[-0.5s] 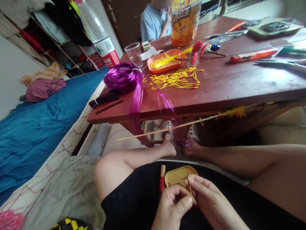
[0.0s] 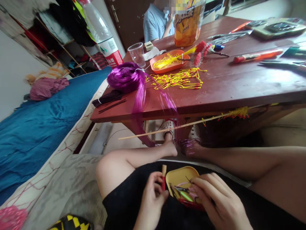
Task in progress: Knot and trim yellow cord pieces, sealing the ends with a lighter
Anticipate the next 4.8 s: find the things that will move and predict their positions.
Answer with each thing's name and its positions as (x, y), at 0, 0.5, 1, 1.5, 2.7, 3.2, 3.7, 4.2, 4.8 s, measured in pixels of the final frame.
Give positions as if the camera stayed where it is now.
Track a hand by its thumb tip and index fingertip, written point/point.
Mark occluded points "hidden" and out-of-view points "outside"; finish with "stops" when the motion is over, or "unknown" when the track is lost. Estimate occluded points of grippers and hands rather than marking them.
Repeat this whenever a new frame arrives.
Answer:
yellow cord piece: (190, 181) (189, 187) (187, 186) (185, 186) (187, 187) (187, 186) (186, 184) (184, 183) (186, 186)
left hand: (168, 187)/(162, 175) (190, 188)/(191, 191) (188, 184)/(187, 190) (187, 178)/(184, 186) (182, 178)/(185, 189) (180, 175)/(186, 189) (179, 182)/(187, 191) stops
right hand: (196, 188)/(189, 184) (194, 196)/(191, 204) (191, 189)/(188, 200) (190, 189)/(186, 196) (187, 187)/(186, 193) (189, 186)/(189, 191) (191, 183)/(187, 188) (192, 184)/(186, 188) (186, 181)/(188, 191)

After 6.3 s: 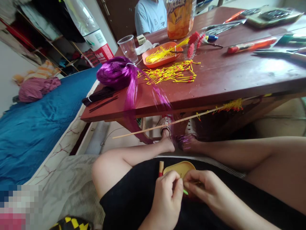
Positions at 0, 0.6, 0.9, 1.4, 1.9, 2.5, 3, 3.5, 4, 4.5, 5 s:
yellow cord piece: hidden (180, 175) (179, 175) (183, 180) (191, 183) (184, 181) (183, 181) (181, 182) (179, 183) (173, 181) (175, 182)
green-handled needle tool: (185, 192) (185, 192) (185, 192) (185, 192) (185, 192) (185, 192) (185, 192) (185, 192) (185, 192) (185, 192) (192, 195)
left hand: (180, 178)/(182, 191) (183, 170)/(178, 178) (184, 172)/(179, 178) (183, 172)/(180, 181) (183, 172)/(185, 185) (178, 171)/(176, 185) (186, 179)/(188, 189) (183, 181)/(185, 188) (174, 180)/(176, 186) (169, 179)/(170, 185) (170, 181)/(172, 188)
right hand: (182, 184)/(186, 194) (186, 182)/(180, 184) (186, 175)/(181, 181) (182, 180)/(182, 185) (186, 183)/(187, 188) (192, 181)/(189, 180) (193, 184)/(185, 187) (189, 183)/(187, 193) (193, 186)/(189, 186) (187, 194)/(184, 194) (186, 189)/(182, 186)

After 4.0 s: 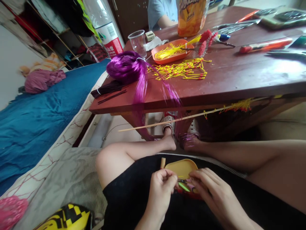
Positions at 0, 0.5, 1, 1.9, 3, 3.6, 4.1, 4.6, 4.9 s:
yellow cord piece: (182, 177) (176, 175) (177, 176) (188, 189) (186, 181) hidden hidden hidden hidden
green-handled needle tool: (183, 186) (183, 186) (192, 189) (210, 197) (197, 189) (212, 183) (220, 198) (224, 219) outside
red thread spool: (163, 164) (163, 164) (163, 164) (163, 164) (163, 164) (162, 166) (198, 224) (205, 229) outside
left hand: (176, 175)/(178, 180) (171, 173)/(172, 179) (173, 175)/(174, 181) (184, 188)/(186, 196) (183, 187)/(188, 192) (162, 169)/(163, 165) outside outside/(205, 217) outside
right hand: (196, 180)/(191, 181) (187, 190)/(183, 190) (187, 185)/(182, 182) (194, 185)/(191, 190) (197, 191)/(189, 188) (209, 169)/(207, 184) (211, 181)/(212, 200) (213, 215)/(214, 227) (212, 204)/(216, 227)

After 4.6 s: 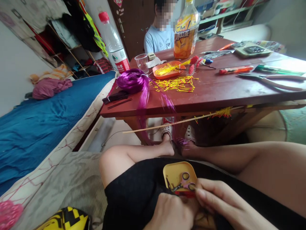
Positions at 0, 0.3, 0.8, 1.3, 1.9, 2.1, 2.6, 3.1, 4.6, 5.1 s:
green-handled needle tool: (209, 197) (210, 206) outside hidden outside outside hidden outside hidden hidden
red thread spool: (198, 220) (198, 228) outside outside outside outside hidden outside (146, 164) (160, 171)
left hand: outside/(199, 210) outside/(193, 224) outside outside outside outside unknown

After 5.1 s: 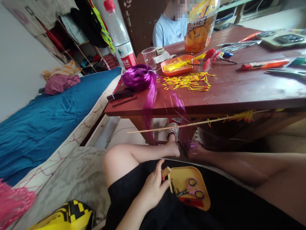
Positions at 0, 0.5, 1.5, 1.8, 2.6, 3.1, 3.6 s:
green-handled needle tool: hidden (263, 175) (208, 179) (204, 182) (188, 196) (188, 196) (193, 203)
red thread spool: (164, 174) (163, 163) (163, 170) stops
pink-handled scissors: (191, 190) (191, 190) (191, 190) (191, 190) (195, 192) (227, 192) hidden
left hand: (170, 179)/(167, 163) (164, 168)/(161, 158) (166, 164)/(162, 175) (162, 161)/(161, 173) (170, 176)/(167, 187) (173, 180)/(171, 190) (178, 185)/(176, 196)

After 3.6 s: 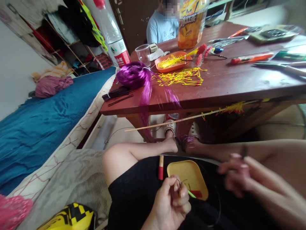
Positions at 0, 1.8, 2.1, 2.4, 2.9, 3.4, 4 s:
green-handled needle tool: (191, 194) (186, 186) (186, 186) (186, 185) (182, 184) (183, 186) (185, 187)
pink-handled scissors: hidden (189, 187) (187, 178) (185, 175) (185, 179) (186, 181) (189, 179)
left hand: (176, 179)/(175, 189) (177, 174)/(173, 182) (176, 174)/(172, 182) (176, 174)/(172, 182) (177, 173)/(174, 182) (176, 173)/(178, 179) (175, 171)/(175, 179)

